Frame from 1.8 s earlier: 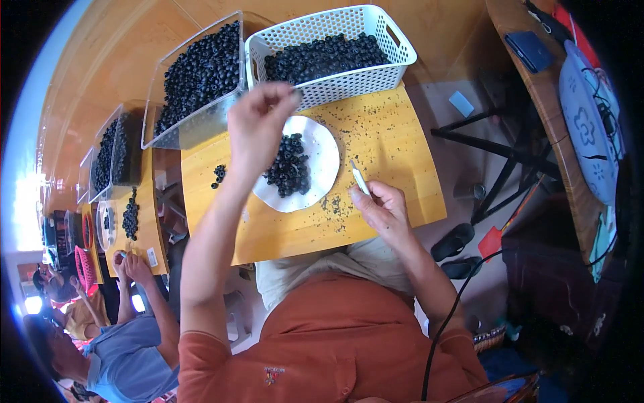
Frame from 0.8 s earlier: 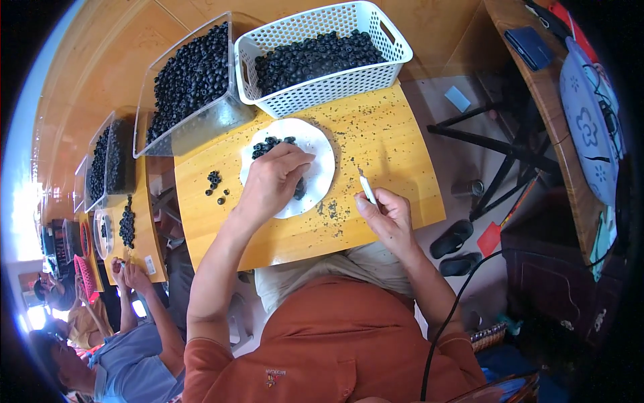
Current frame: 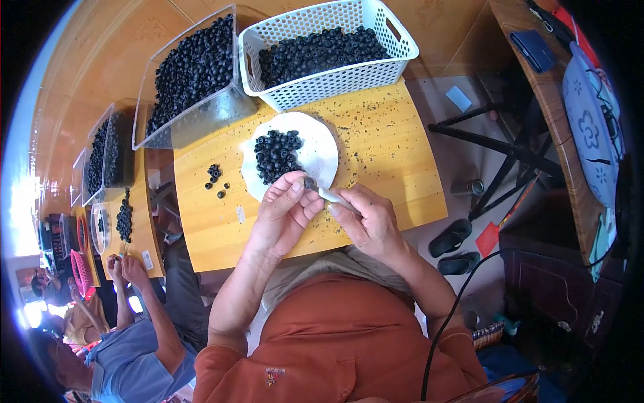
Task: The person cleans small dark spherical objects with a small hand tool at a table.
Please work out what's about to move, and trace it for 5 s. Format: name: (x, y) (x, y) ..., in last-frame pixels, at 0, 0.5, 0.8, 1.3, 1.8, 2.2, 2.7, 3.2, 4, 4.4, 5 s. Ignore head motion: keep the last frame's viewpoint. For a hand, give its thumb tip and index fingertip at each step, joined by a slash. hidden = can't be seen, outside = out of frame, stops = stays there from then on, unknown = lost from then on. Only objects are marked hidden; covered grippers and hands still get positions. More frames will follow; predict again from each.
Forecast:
white utility knife: (333, 197) (332, 201) (333, 201) (359, 178) (331, 198) (341, 190) (355, 186) (362, 187) (365, 187) (354, 189) (345, 196)
small dark ball: (310, 183) (311, 188) (312, 189) (303, 201) (320, 207) (324, 213) hidden hidden hidden hidden hidden
left hand: (296, 183)/(303, 176) (297, 190)/(304, 180) (298, 190)/(304, 180) (296, 199)/(302, 192) (309, 204)/(316, 199) (313, 210)/(320, 205) (282, 64)/(278, 59) (301, 176)/(304, 168) (310, 177)/(311, 172) (317, 183)/(317, 179) (315, 198)/(321, 192)
right hand: (334, 208)/(336, 194) (335, 212)/(336, 195) (335, 210)/(336, 195) (353, 190)/(353, 177) (326, 213)/(324, 200) (337, 205)/(331, 206) (349, 198)/(346, 196) (352, 201)/(351, 198) (354, 199)/(352, 197) (337, 202)/(338, 190) (327, 205)/(329, 191)

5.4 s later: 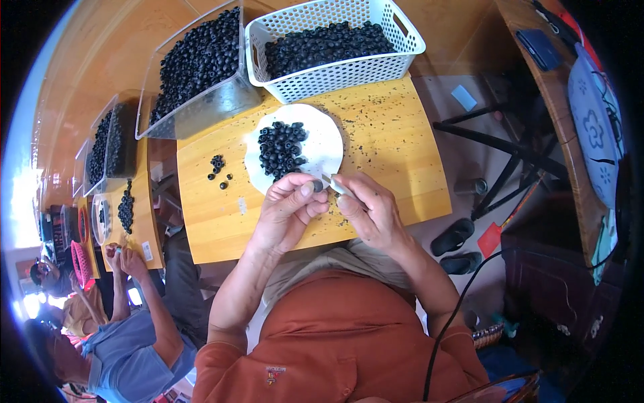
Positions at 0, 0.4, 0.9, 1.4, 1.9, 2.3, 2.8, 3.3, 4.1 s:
white utility knife: (339, 187) (333, 195) (332, 199) (333, 201) (334, 201) (331, 205) (329, 207) (347, 186) (341, 190)
small dark ball: (317, 185) (313, 185) (313, 189) (314, 192) (314, 193) (309, 199) (303, 201) (294, 202) (325, 215)
left hand: (305, 186)/(312, 180) (300, 187)/(308, 181) (300, 190)/(307, 185) (301, 192)/(310, 186) (302, 193)/(309, 188) (299, 198)/(305, 193) (293, 201)/(300, 196) (285, 204)/(290, 200) (315, 214)/(316, 212)
right hand: (339, 198)/(338, 181) (341, 202)/(338, 186) (341, 206)/(338, 191) (342, 207)/(337, 194) (341, 208)/(339, 194) (340, 213)/(338, 195) (338, 215)/(337, 198) (358, 193)/(351, 180) (335, 210)/(326, 211)

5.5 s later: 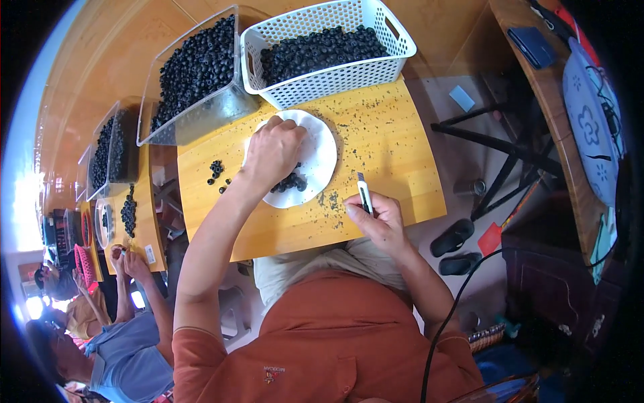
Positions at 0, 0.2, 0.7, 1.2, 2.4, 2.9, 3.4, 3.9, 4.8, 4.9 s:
white utility knife: (364, 194) (366, 193) (360, 192) (334, 189) (321, 198) (321, 200) (324, 199) (337, 186) (355, 177) (352, 177)
small dark ball: hidden hidden (305, 162) (299, 178) (299, 186) (303, 191) (299, 205) (295, 204) hidden hidden
left hand: (295, 145)/(300, 137) (297, 150)/(303, 145) (300, 167)/(302, 159) (291, 179)/(294, 172) (286, 186)/(293, 185) (289, 190)/(296, 189) (289, 204)/(294, 206) (285, 204)/(290, 202) (297, 105)/(294, 95) (302, 156)/(305, 145)
right hand: (350, 209)/(346, 208) (352, 209)/(347, 209) (347, 207)/(344, 205) (335, 198)/(333, 192) (327, 209)/(328, 194) (327, 211)/(327, 195) (333, 205)/(332, 189) (342, 197)/(338, 186) (355, 192)/(352, 184) (354, 191)/(351, 185)

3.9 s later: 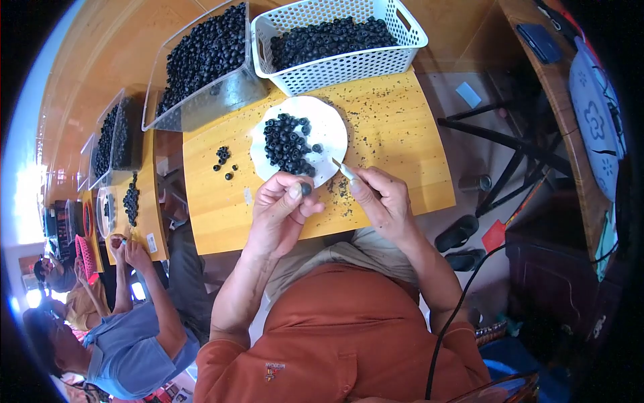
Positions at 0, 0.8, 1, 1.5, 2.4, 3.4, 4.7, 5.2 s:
white utility knife: (348, 172) (365, 165) (362, 164) (363, 165) (367, 166) (325, 175) (330, 187) (360, 163)
small dark ball: (317, 148) (317, 148) (317, 148) (317, 148) (303, 157) (298, 164) (306, 175) (295, 191)
left hand: (295, 188)/(300, 187) (308, 90)/(305, 81) (312, 142)/(315, 131) (310, 159)/(316, 149) (298, 160)/(299, 153) (286, 162)/(295, 156) (298, 178)/(302, 169) (286, 196)/(291, 187)
right hand: (353, 183)/(348, 172) (366, 179)/(362, 172) (365, 179)/(361, 173) (363, 180)/(360, 174) (363, 181)/(363, 171) (324, 189)/(326, 173) (334, 199)/(333, 180) (357, 180)/(355, 166)

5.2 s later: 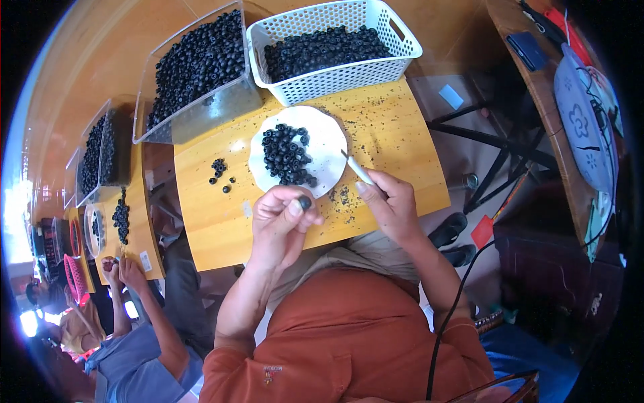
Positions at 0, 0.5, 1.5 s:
white utility knife: (360, 171) (331, 192) (381, 182)
left hand: (294, 208)/(299, 199) (316, 211)/(318, 202) (304, 90)/(302, 80)
right hand: (359, 188)/(355, 175) (329, 212)/(328, 200) (374, 200)/(367, 196)

